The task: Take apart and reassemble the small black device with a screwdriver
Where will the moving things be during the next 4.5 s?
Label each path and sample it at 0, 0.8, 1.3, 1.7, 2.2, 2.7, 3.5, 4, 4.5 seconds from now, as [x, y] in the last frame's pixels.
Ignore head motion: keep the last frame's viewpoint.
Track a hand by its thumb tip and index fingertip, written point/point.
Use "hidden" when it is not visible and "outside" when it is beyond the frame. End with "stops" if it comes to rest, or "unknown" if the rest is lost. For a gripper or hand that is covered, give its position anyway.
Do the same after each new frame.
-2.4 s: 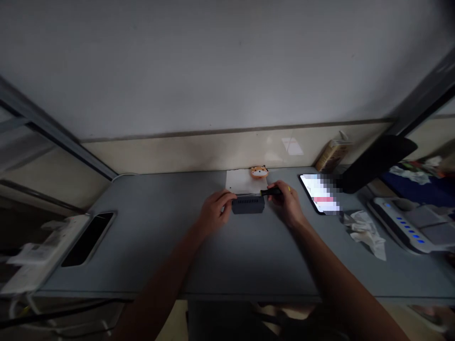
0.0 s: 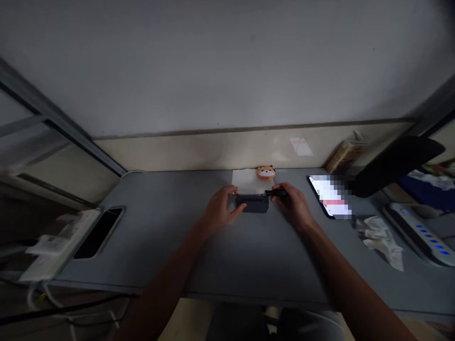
black and yellow screwdriver: [270, 193] [274, 191] [291, 190] [293, 188] [291, 192] [289, 192] [287, 187] [259, 193] [274, 185]
tiny black screw: hidden hidden hidden [263, 190] hidden hidden [258, 186] [237, 187] [249, 179]
left hand: [242, 203]/[237, 193] [241, 202]/[241, 199] [232, 198]/[236, 201] [239, 200]/[246, 199] [253, 204]/[259, 198] [253, 204]/[261, 196] [252, 205]/[263, 198] [217, 186]/[225, 186] [239, 202]/[238, 197]
right hand: [281, 181]/[272, 190] [288, 178]/[277, 187] [299, 179]/[293, 189] [304, 175]/[298, 186] [303, 176]/[295, 187] [300, 175]/[292, 187] [298, 173]/[289, 184] [261, 196]/[257, 191] [283, 181]/[276, 184]

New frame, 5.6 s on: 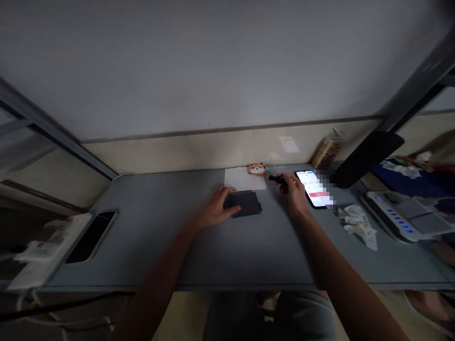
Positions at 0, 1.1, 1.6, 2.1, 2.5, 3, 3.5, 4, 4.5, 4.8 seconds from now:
black and yellow screwdriver: [274, 179] [276, 178] [275, 179] [279, 176] [277, 181] [279, 186] [281, 187] [280, 188] [282, 187] [284, 185]
left hand: [236, 207]/[236, 193] [234, 222]/[243, 198] [235, 221]/[241, 193] [237, 211]/[237, 197] [235, 206]/[236, 201] [230, 194]/[235, 198] [243, 198]/[250, 191] [240, 198]/[252, 192] stops
right hand: [282, 172]/[276, 177] [283, 171]/[279, 176] [281, 172]/[277, 177] [288, 170]/[283, 175] [288, 175]/[283, 179] [289, 179]/[285, 183] [291, 178]/[287, 183] [290, 179]/[286, 183] [293, 179]/[289, 182] [294, 178]/[292, 180]

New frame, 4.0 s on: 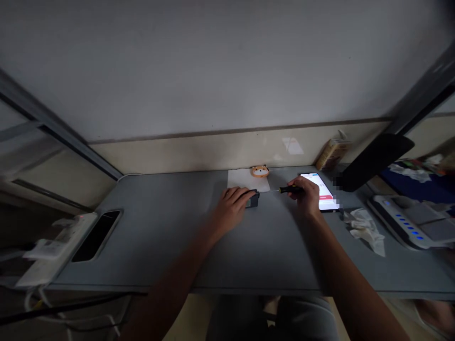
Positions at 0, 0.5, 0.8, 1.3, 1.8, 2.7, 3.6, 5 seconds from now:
small black device: [247, 200] [248, 200] [249, 201] [249, 200] [249, 200] [246, 199] [222, 207] [236, 212]
black and yellow screwdriver: [284, 190] [286, 189] [288, 188] [288, 187] [286, 187] [287, 185] [279, 215] [278, 211]
left hand: [243, 200]/[255, 194] [246, 200]/[257, 194] [246, 201]/[259, 195] [249, 199]/[258, 195] [255, 196]/[258, 195] [240, 202]/[243, 193] [215, 199]/[213, 200] [238, 196]/[245, 196]
right hand: [295, 182]/[290, 186] [297, 182]/[293, 185] [299, 181]/[296, 183] [301, 180]/[298, 182] [298, 180]/[296, 182] [298, 178]/[295, 182] [284, 205]/[278, 214] [286, 203]/[277, 209]

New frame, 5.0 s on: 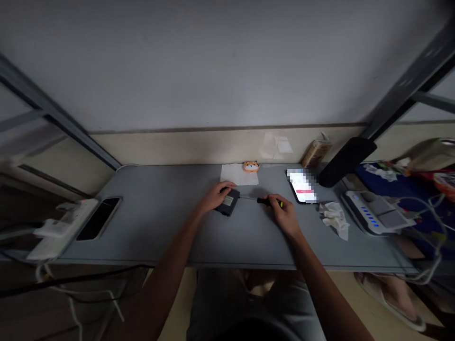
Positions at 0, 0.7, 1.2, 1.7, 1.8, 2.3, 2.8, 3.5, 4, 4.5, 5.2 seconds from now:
black and yellow screwdriver: [262, 201] [264, 199] [266, 203] [266, 198] [264, 200] [268, 199] [271, 198] [271, 198] [262, 210] stops
tiny black screw: [235, 210] [235, 210] [242, 202] hidden hidden hidden hidden [233, 178] stops
left hand: [230, 188]/[236, 188] [232, 190]/[235, 189] [232, 193]/[237, 192] [235, 195]/[240, 193] [236, 195]/[240, 192] [242, 198]/[244, 193] [236, 187]/[238, 189] [229, 185]/[232, 184] [236, 196]/[238, 192] [236, 196]/[239, 193] [233, 194]/[235, 191]
right hand: [269, 194]/[262, 200] [270, 193]/[265, 200] [271, 195]/[266, 204] [272, 192]/[267, 199] [271, 193]/[265, 200] [275, 192]/[268, 199] [281, 190]/[271, 197] [279, 190]/[271, 198] [264, 199]/[262, 209] stops

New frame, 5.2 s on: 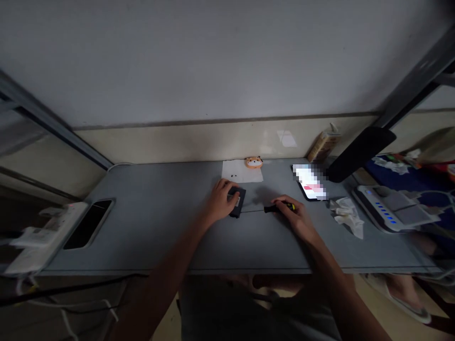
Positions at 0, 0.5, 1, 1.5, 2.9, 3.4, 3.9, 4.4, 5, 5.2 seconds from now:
left hand: [237, 193]/[239, 190] [235, 192]/[237, 190] [235, 192]/[237, 189] [235, 191]/[237, 188] [239, 196]/[243, 199] stops
right hand: [276, 200]/[270, 207] [277, 213]/[264, 209] [277, 214]/[268, 207] [275, 218]/[271, 214] stops

